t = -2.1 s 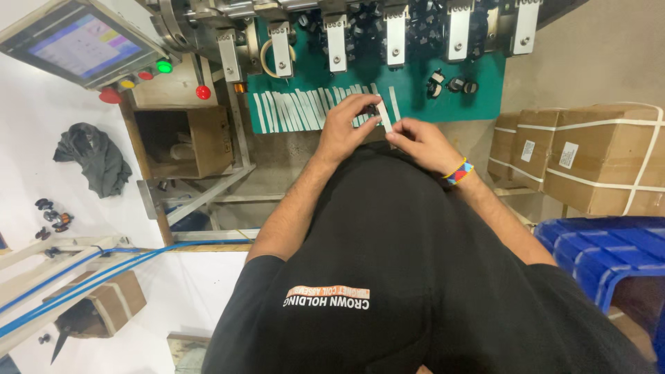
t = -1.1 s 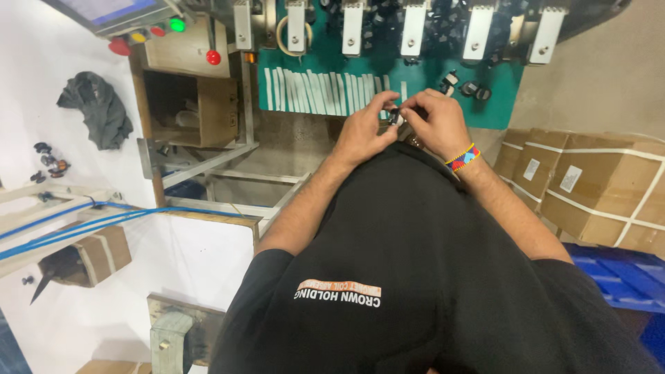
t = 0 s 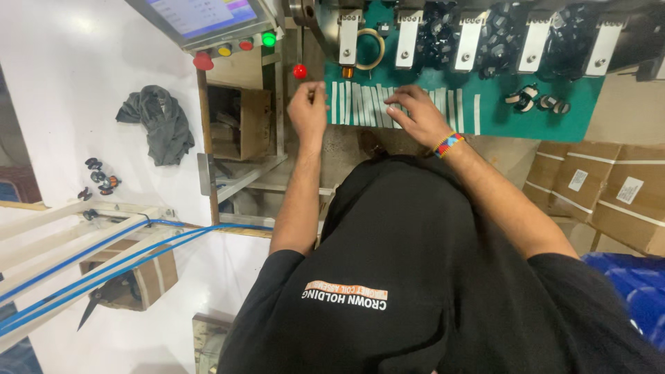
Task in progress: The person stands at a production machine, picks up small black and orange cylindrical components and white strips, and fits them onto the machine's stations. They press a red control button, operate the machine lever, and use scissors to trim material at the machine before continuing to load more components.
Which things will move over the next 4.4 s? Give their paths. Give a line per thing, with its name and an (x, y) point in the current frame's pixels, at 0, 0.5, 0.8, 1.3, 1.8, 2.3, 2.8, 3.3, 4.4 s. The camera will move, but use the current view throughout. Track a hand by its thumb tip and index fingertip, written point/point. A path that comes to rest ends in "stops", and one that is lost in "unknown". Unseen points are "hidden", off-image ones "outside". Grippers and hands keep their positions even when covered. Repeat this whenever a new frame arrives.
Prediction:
black bobbin with copper winding: (347, 73) (358, 108) (405, 131) (457, 111) (488, 121) (451, 130) (453, 119) (453, 112) (523, 139)
white tape strip: (477, 114) (477, 114) (477, 114) (477, 114) (477, 114) (477, 114) (444, 143) (445, 126) (500, 141)
left hand: (327, 73)/(328, 76) (350, 114)/(346, 102) (398, 145)/(406, 123) (448, 122)/(453, 102) (474, 129)/(470, 109) (447, 140)/(441, 120) (447, 132)/(445, 105) (445, 125)/(452, 104) (511, 149)/(524, 112)
right hand: (388, 110)/(386, 98) (362, 102)/(363, 122) (412, 119)/(420, 145) (462, 143)/(453, 149) (477, 151)/(471, 151) (485, 96)/(488, 79) (463, 139)/(466, 126) (450, 148)/(451, 142) (528, 134)/(525, 130)

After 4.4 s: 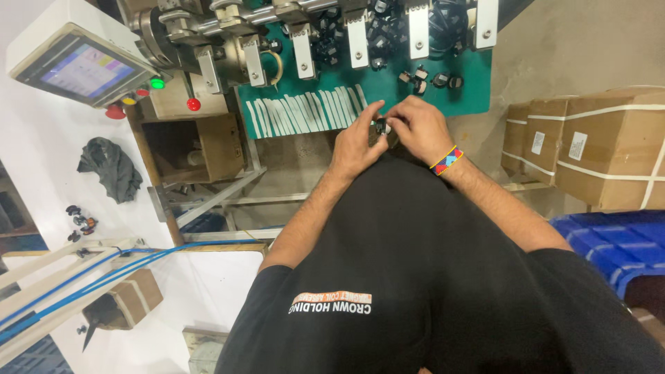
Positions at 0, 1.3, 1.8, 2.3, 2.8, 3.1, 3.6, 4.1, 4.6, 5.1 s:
handful of empty black bobbins: hidden hidden hidden (296, 58) (288, 81) (285, 85) (281, 78) (305, 103) (329, 117) (363, 122)
empty black bobbin: hidden hidden hidden hidden hidden hidden hidden (334, 84) (347, 94) (382, 107)
left hand: (383, 137)/(379, 101) (338, 54)/(318, 24) (324, 66)/(320, 40) (311, 54)/(306, 43) (281, 56)/(291, 56) (262, 61)/(285, 59) (260, 52)/(284, 53) (310, 73)/(326, 91) (339, 100)/(356, 101) (376, 103)/(383, 114)
right hand: (390, 120)/(390, 116) (414, 160)/(418, 160) (402, 155)/(406, 155) (393, 146)/(397, 147) (332, 94)/(341, 87) (317, 83)/(325, 66) (324, 74)/(323, 52) (327, 92)/(335, 74) (350, 109)/(359, 92) (387, 112)/(381, 97)

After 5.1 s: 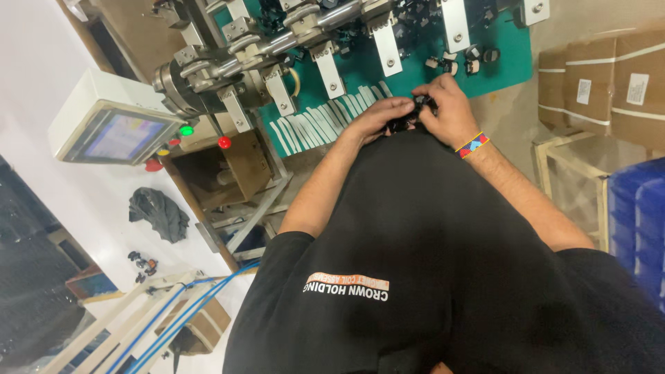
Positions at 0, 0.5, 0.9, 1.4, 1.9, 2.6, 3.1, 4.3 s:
handful of empty black bobbins: (401, 122) (435, 115) (463, 110) (474, 102) (452, 100) (428, 93) (404, 121) (352, 120)
empty black bobbin: (422, 104) (467, 98) (500, 77) (512, 79) (525, 30) (530, 26) stops
empty black bobbin: hidden hidden hidden hidden hidden (462, 73) (458, 58) (456, 58)
left hand: (412, 100)/(420, 108) (450, 89)/(458, 92) (463, 77)/(478, 82) (485, 70)/(492, 82) (460, 99)/(455, 76) (443, 93)/(436, 67) (411, 113)/(409, 97) (367, 127)/(357, 112)
right hand: (426, 106)/(416, 91) (467, 102)/(451, 86) (483, 89)/(500, 69) (501, 92)/(502, 73) (518, 32)/(510, 32) (458, 81)/(451, 75) (467, 48)/(447, 53) (382, 104)/(373, 107)

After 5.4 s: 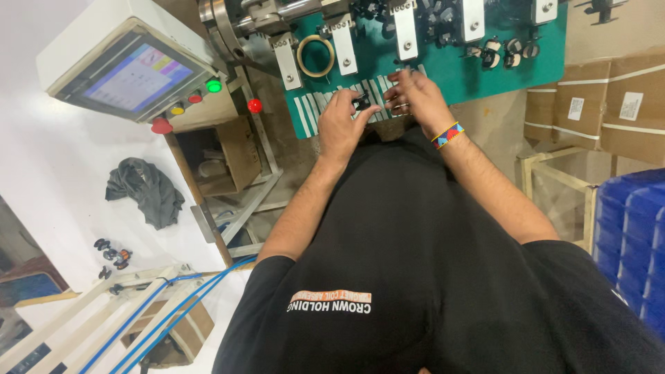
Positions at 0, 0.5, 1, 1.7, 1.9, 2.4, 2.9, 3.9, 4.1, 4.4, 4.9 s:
empty black bobbin: (361, 103) (352, 106) (351, 80) stops
empty black bobbin: hidden hidden hidden hidden hidden (327, 117) (300, 93) (294, 96) stops
left hand: (375, 111)/(355, 100) (358, 113)/(353, 96) (346, 116)/(337, 106) (376, 21)/outside (376, 55)/(366, 32) (334, 130)/(318, 105) (308, 139)/(299, 131) (330, 167)/(326, 172) (332, 170)/(327, 183) (350, 141)/(343, 153) (366, 135)/(362, 146)
right hand: (405, 75)/(391, 83) (364, 104)/(358, 107) (362, 81)/(355, 89) (401, 117)/(395, 116) (408, 118)/(400, 120) (336, 124)/(338, 128) (311, 93)/(310, 96) (386, 132)/(392, 121) (452, 118)/(458, 117) (464, 146)/(463, 146) (482, 99)/(479, 102)

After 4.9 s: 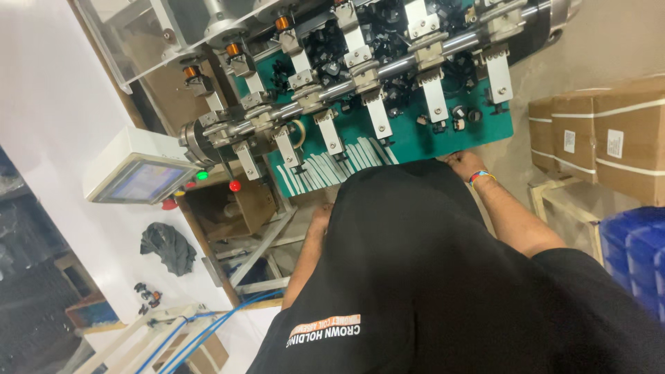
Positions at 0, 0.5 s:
right hand: (442, 156)/(441, 157) (471, 148)/(471, 153)

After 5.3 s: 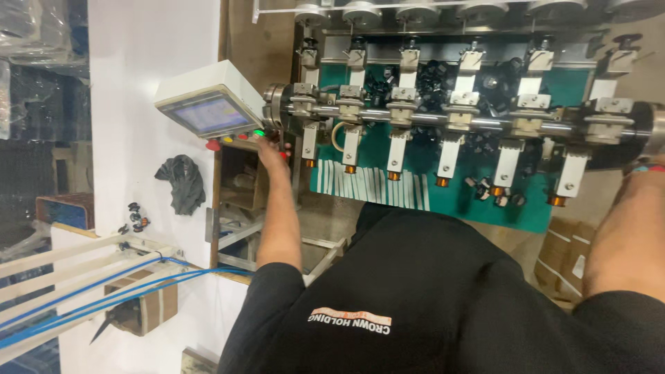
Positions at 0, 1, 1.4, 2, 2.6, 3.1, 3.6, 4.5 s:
bunch of taped coils: (494, 192) (497, 188) (498, 187) (482, 191) (477, 177) (329, 244) (229, 331) (205, 341)
left hand: (244, 117)/(272, 116) (367, 240)/(363, 241) (370, 235)/(366, 230) (373, 231)/(371, 230) (353, 253)/(350, 252) (320, 301)/(323, 303) (304, 339)/(308, 334) (306, 285)/(307, 277)

